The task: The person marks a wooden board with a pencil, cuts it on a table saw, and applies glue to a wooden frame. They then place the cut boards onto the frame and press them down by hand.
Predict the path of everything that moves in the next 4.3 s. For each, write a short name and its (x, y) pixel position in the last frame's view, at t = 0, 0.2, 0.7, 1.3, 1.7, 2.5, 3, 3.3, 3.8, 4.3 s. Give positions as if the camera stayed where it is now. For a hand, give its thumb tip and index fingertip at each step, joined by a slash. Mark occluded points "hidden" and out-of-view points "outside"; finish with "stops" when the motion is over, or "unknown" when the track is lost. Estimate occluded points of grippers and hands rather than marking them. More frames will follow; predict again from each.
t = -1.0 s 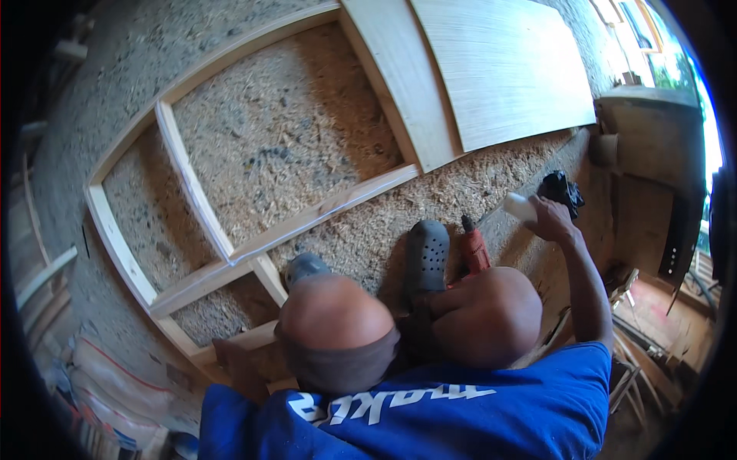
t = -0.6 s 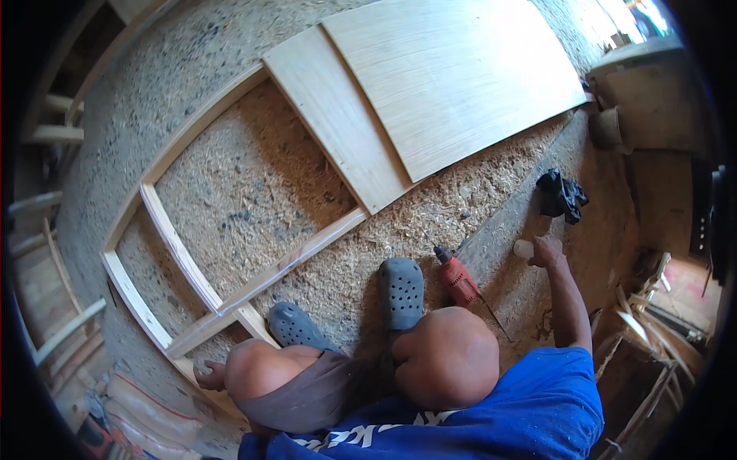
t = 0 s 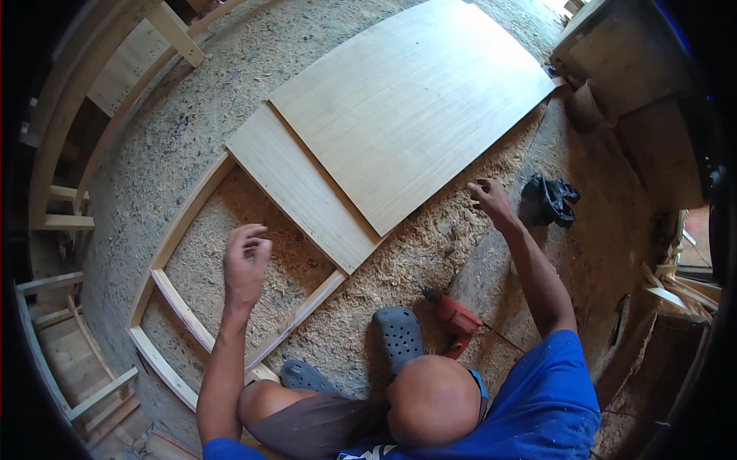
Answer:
light plywood board: (415, 107) (415, 107) (324, 173) (240, 297) (214, 328) (210, 298) (224, 292) (225, 290) (226, 289) (232, 285)
left hand: (264, 246)/(261, 233) (306, 273)/(302, 258) (272, 293)/(291, 255) (214, 384)/(211, 368) (208, 422)/(209, 408) (205, 411)/(206, 400) (213, 403)/(223, 400) (208, 402)/(218, 402) (208, 400)/(220, 404) (207, 387)/(216, 397)
right hand: (473, 187)/(477, 183) (469, 154)/(466, 162) (348, 244)/(344, 238) (442, 244)/(427, 235) (356, 302)/(351, 303) (328, 291)/(327, 290) (331, 287)/(336, 294) stops

